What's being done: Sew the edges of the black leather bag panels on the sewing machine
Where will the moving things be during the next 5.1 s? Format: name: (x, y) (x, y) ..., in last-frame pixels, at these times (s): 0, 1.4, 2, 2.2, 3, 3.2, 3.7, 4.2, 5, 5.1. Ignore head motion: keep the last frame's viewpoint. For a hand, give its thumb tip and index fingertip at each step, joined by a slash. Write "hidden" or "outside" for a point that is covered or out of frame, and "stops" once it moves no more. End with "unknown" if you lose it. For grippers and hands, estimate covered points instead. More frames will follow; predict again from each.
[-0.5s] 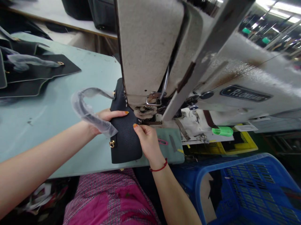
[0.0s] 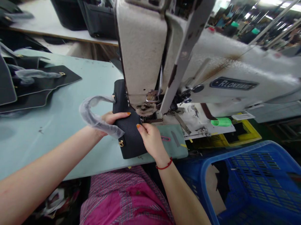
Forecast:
black leather bag panel with wrapped handle: (128, 121) (129, 127) (129, 123) (130, 122) (126, 123) (123, 126) (127, 126) stops
left hand: (129, 115)/(133, 114) (136, 127)/(133, 122) (135, 122)/(130, 118) (132, 119)/(130, 116) (123, 100)/(124, 97) (101, 118)/(112, 119) (135, 134)/(138, 136) (133, 137)/(132, 145) unknown
right hand: (138, 125)/(137, 132) (148, 119)/(150, 126) (148, 120)/(148, 125) (147, 123)/(146, 131) (139, 134)/(133, 134) (141, 134)/(136, 140) (141, 142)/(134, 141) (140, 138)/(139, 149) (141, 137)/(139, 148) (143, 136)/(140, 148)

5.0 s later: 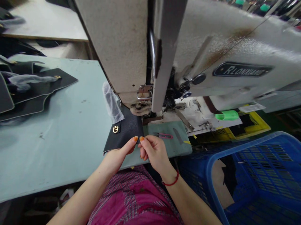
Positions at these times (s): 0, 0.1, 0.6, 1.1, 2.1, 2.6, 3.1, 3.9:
black leather bag panel with wrapped handle: (125, 125) (125, 126) (125, 126) (121, 119) (113, 114) (111, 124) (109, 135) (112, 138)
right hand: (140, 137)/(139, 148) (142, 136)/(141, 148) (142, 135)/(142, 146) (140, 124)/(140, 135) (139, 146)/(137, 155) (140, 149)/(141, 155) (144, 122)/(142, 134) (138, 122)/(147, 133)

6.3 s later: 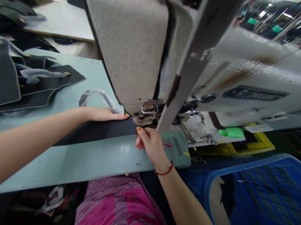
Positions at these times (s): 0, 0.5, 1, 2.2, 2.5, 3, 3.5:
black leather bag panel with wrapped handle: (96, 130) (91, 128) (90, 128) (99, 156) (102, 162) (96, 165) (112, 174)
right hand: (138, 126)/(136, 140) (139, 122)/(133, 134) (141, 139)/(134, 149) (139, 152)/(137, 163) (143, 147)/(140, 154) (133, 126)/(134, 140) (136, 129)/(140, 142)

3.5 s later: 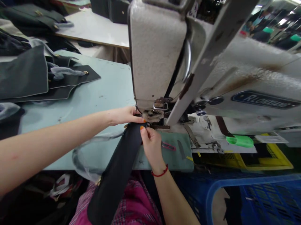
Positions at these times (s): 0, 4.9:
black leather bag panel with wrapped handle: (118, 166) (134, 97)
black leather bag panel with wrapped handle: (9, 122) outside
right hand: (142, 127)/(145, 140) (142, 189)/(153, 201)

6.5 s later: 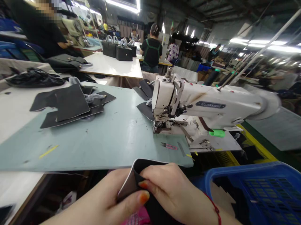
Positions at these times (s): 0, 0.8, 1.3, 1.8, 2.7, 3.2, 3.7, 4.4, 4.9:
black leather bag panel with wrapped handle: (148, 197) (165, 218) (130, 193) (137, 184) (137, 178) (139, 180) (138, 180) (132, 171) (117, 152)
left hand: (138, 201)/(145, 187) (131, 220)/outside (129, 165)/(131, 163) (123, 167)/(124, 169) (132, 172)/(132, 177) (135, 172)/(134, 178) (134, 173)/(134, 175) (120, 164)/(123, 171) (133, 171)/(140, 165)
right hand: (143, 180)/(141, 193) (179, 196)/(174, 204) (154, 168)/(148, 166) (153, 169)/(145, 164) (143, 164)/(135, 168) (139, 163)/(132, 162) (139, 163)/(132, 164) (142, 162)/(142, 170) (141, 158)/(134, 169)

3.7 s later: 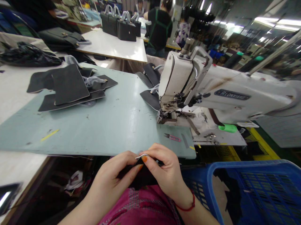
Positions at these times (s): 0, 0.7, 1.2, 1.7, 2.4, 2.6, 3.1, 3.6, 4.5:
black leather bag panel with wrapped handle: (142, 174) (136, 164) (119, 141) (126, 143) (149, 113) (149, 114) (149, 113) (149, 111) (148, 107)
left hand: (137, 166)/(137, 168) (123, 156)/(126, 162) (136, 162)/(143, 156) (130, 159)/(134, 159) (154, 112)/(150, 111) (154, 111)/(151, 110) (151, 115)/(151, 116) (153, 116)/(152, 116) (153, 113)/(151, 114)
right hand: (144, 157)/(135, 158) (147, 155)/(145, 163) (145, 150)/(137, 159) (141, 156)/(146, 169) (159, 117)/(154, 126) (160, 116)/(154, 126) (158, 116)/(154, 125) (159, 117)/(154, 127) (157, 115)/(149, 121)

